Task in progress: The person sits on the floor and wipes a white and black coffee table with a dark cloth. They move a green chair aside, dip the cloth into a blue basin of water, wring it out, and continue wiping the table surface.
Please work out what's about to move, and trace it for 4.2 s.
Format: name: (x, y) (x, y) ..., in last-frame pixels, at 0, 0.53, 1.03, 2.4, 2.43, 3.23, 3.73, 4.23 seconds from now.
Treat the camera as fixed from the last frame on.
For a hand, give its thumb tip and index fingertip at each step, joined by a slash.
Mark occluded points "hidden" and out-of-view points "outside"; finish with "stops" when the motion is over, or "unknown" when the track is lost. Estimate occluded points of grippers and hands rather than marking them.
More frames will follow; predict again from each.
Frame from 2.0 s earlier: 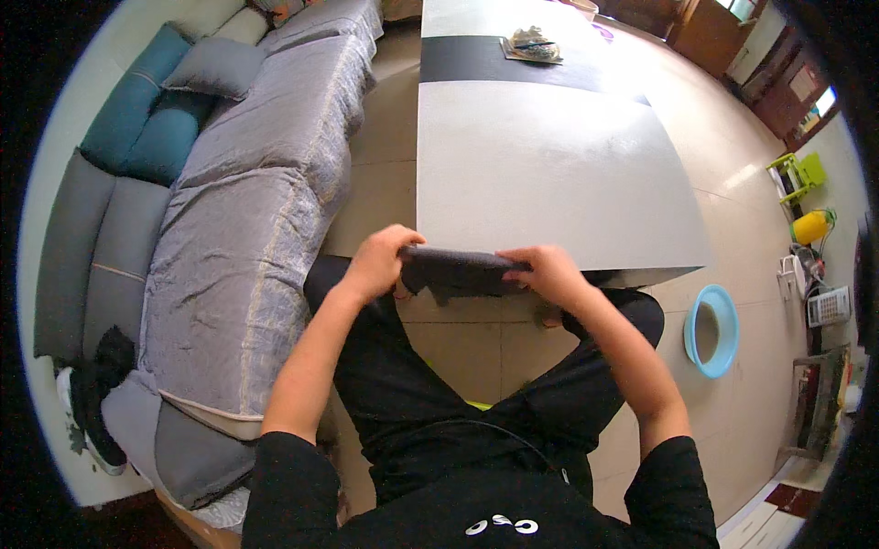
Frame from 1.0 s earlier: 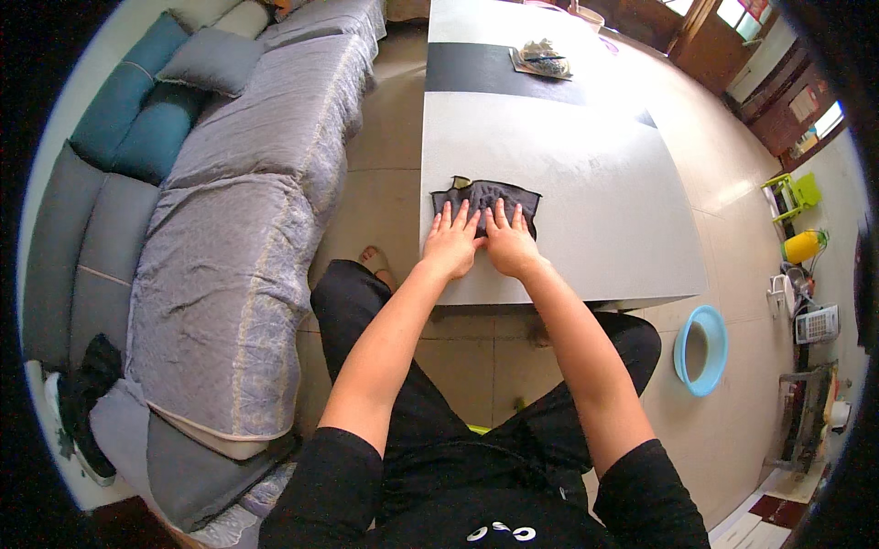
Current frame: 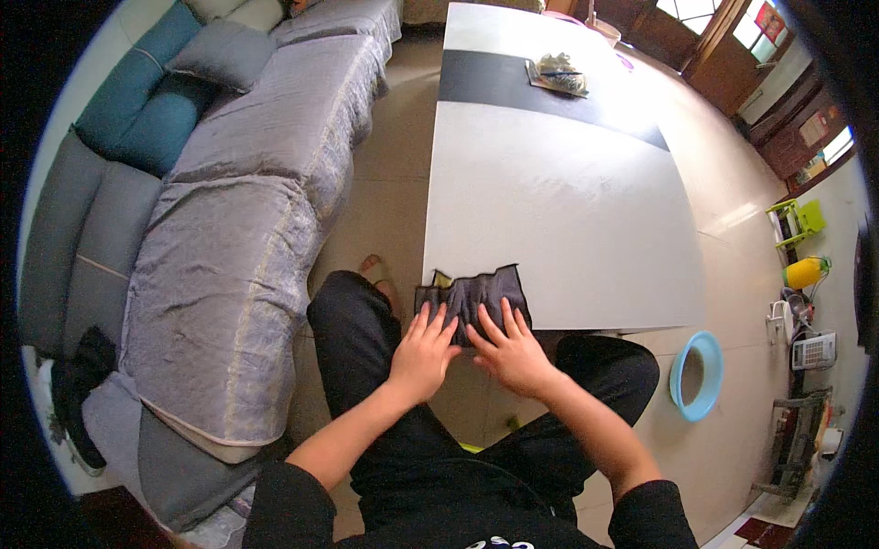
dark gray cleaning cloth: (472, 301) (467, 279) (467, 218) (559, 240) (559, 238) (475, 233) (460, 217) (451, 263)
left hand: (456, 350)/(453, 321) (443, 324)/(440, 298) (451, 245)/(452, 235) (542, 278)/(555, 254) (536, 276)/(545, 253) (452, 257)/(451, 239) (444, 234)/(444, 222) (433, 293)/(431, 292)
right hand: (476, 361)/(468, 329) (464, 337)/(455, 301) (464, 264)/(456, 231) (571, 250)/(568, 241) (566, 249)/(563, 241) (491, 256)/(484, 242) (475, 240)/(473, 238) (467, 291)/(456, 274)

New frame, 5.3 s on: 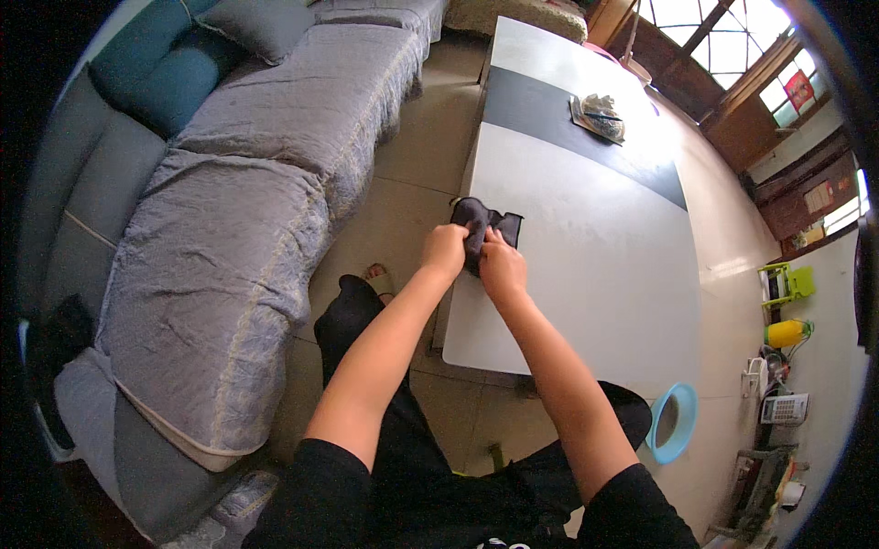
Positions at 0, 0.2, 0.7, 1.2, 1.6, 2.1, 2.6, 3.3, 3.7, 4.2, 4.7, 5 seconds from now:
dark gray cleaning cloth: (481, 228) (472, 264) (502, 335) (495, 243) (493, 228) (493, 250) (504, 176) (494, 310) (507, 262) (519, 199) (507, 252) (507, 220)
left hand: (465, 234)/(461, 239) (453, 283)/(452, 284) (469, 341)/(462, 323) (472, 250)/(479, 225) (471, 236)/(475, 213) (475, 257)/(479, 232) (489, 181)/(490, 163) (478, 315)/(485, 287) (496, 272)/(495, 251) (508, 206)/(509, 189) (496, 258)/(501, 231) (491, 229)/(496, 204)
right hand: (486, 254)/(481, 248) (480, 295)/(474, 287) (525, 347)/(529, 324) (508, 264)/(498, 229) (500, 247)/(496, 216) (496, 274)/(493, 239) (507, 192)/(505, 170) (504, 329)/(501, 299) (512, 278)/(516, 255) (525, 208)/(526, 191) (514, 263)/(517, 238) (512, 232)/(513, 213)

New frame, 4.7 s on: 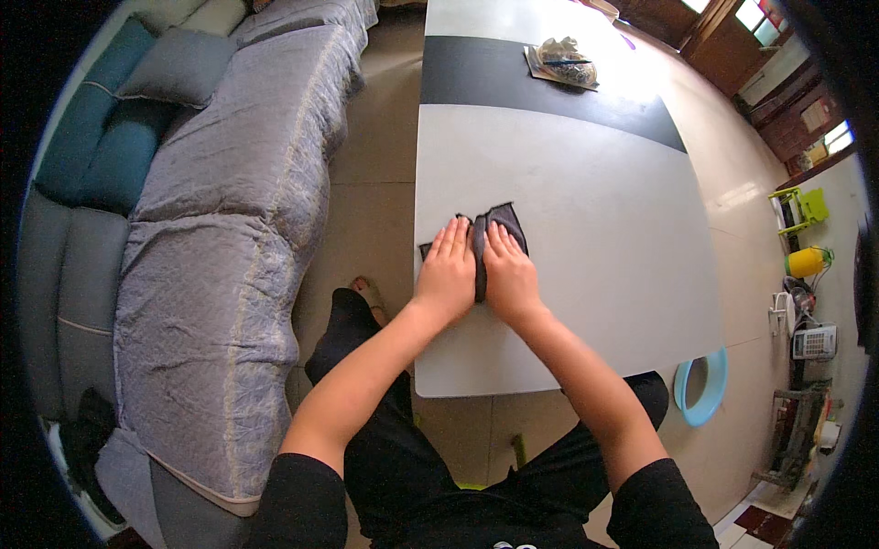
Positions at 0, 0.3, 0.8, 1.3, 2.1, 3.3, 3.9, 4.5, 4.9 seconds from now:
dark gray cleaning cloth: (479, 248) (473, 210) (469, 281) (462, 200) (475, 202) (585, 306) (472, 291) (504, 339) (451, 336)
left hand: (467, 258)/(467, 225) (457, 225)/(458, 195) (449, 294)/(459, 259) (442, 204)/(440, 180) (460, 217)/(461, 207) (561, 319)/(578, 309) (456, 323)/(458, 307) (478, 363)/(498, 353) (441, 377)/(447, 351)
right hand: (490, 259)/(488, 230) (482, 222)/(480, 199) (490, 296)/(476, 276) (486, 204)/(483, 190) (482, 217)/(486, 209) (589, 330)/(591, 317) (461, 327)/(466, 297) (503, 370)/(513, 339) (460, 366)/(452, 337)

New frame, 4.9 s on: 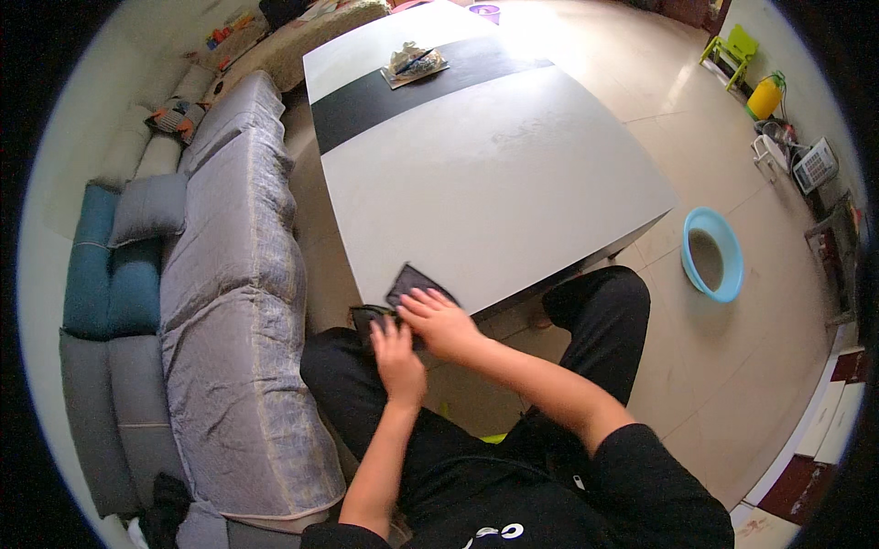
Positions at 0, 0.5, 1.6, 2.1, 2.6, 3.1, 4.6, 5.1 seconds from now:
dark gray cleaning cloth: (402, 305) (533, 250) (404, 287) (518, 257) (401, 278) (538, 230) (467, 174) (561, 194)
left hand: (409, 341)/(405, 318) (533, 281)/(535, 264) (385, 330)/(385, 318) (493, 298)/(502, 274) (380, 317)/(383, 306) (506, 267)/(519, 245) (446, 210)/(456, 195) (535, 228)/(548, 208)
right hand: (423, 327)/(404, 305) (546, 266)/(550, 242) (402, 327)/(397, 298) (537, 275)/(536, 252) (410, 312)/(397, 297) (545, 251)/(549, 225) (476, 196)/(467, 180) (576, 209)/(568, 192)

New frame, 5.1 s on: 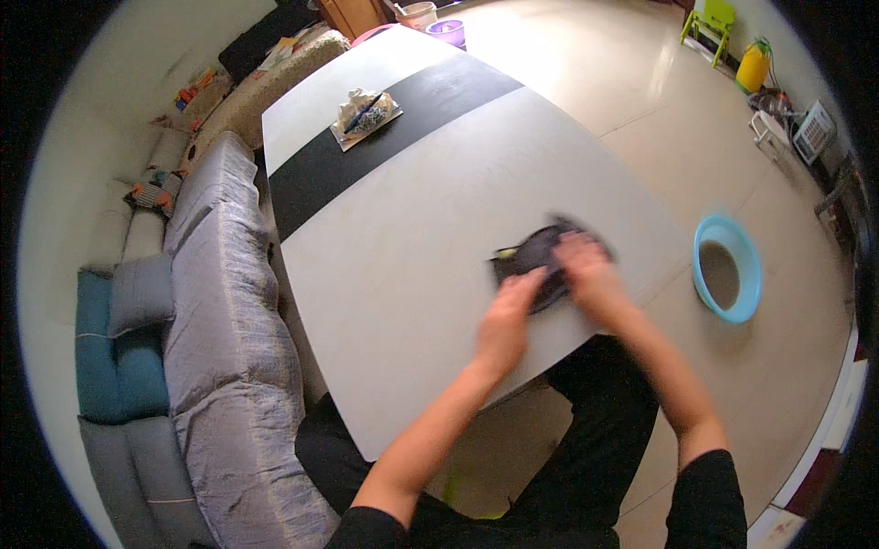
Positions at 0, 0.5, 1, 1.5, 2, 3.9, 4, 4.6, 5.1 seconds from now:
dark gray cleaning cloth: (547, 261) (438, 195) (418, 309) (389, 250) (402, 384) (346, 343) (353, 353) (356, 351) (385, 405)
left hand: (518, 310)/(532, 284) (418, 233)/(424, 225) (397, 344)/(402, 320) (384, 296)/(385, 279) (410, 436)/(414, 418) (355, 390)/(359, 375) (362, 402)/(365, 384) (360, 376)/(358, 375) (385, 442)/(377, 425)
right hand: (567, 274)/(556, 253) (460, 207)/(452, 187) (440, 326)/(421, 307) (408, 260)/(395, 243) (428, 395)/(402, 380) (369, 357)/(346, 339) (374, 364)/(350, 347) (378, 370)/(353, 355) (407, 429)/(382, 415)

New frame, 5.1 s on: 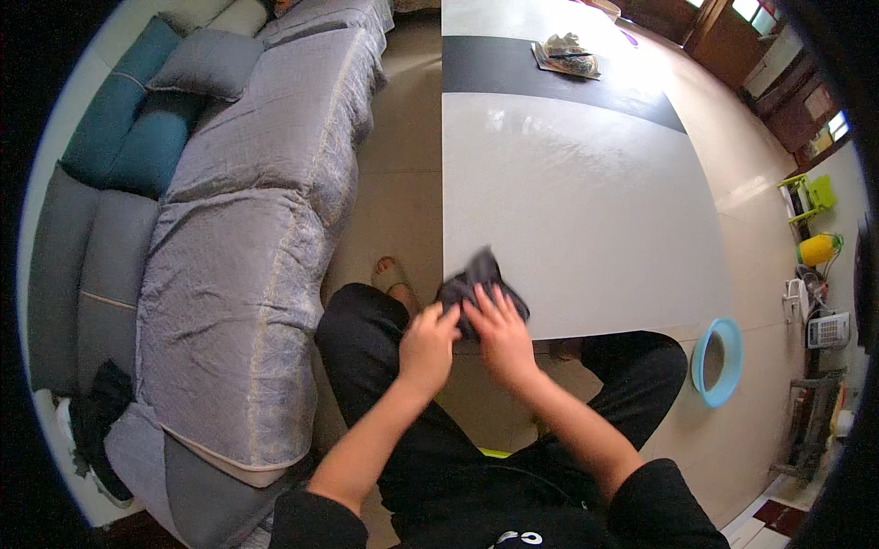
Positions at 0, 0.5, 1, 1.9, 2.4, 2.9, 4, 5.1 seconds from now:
dark gray cleaning cloth: (477, 294) (475, 214) (467, 113) (477, 257) (485, 262) (557, 294) (628, 298) (672, 298)
left hand: (451, 331)/(454, 309) (451, 230)/(452, 223) (450, 126)/(448, 117) (451, 285)/(455, 264) (457, 299)/(463, 273) (532, 318)/(551, 293) (595, 320)/(620, 307) (637, 313)/(656, 304)
right hand: (482, 329)/(468, 302) (473, 244)/(465, 217) (468, 132)/(458, 113) (476, 289)/(468, 265) (486, 293)/(477, 275) (568, 323)/(562, 304) (628, 321)/(625, 310) (667, 309)/(676, 294)

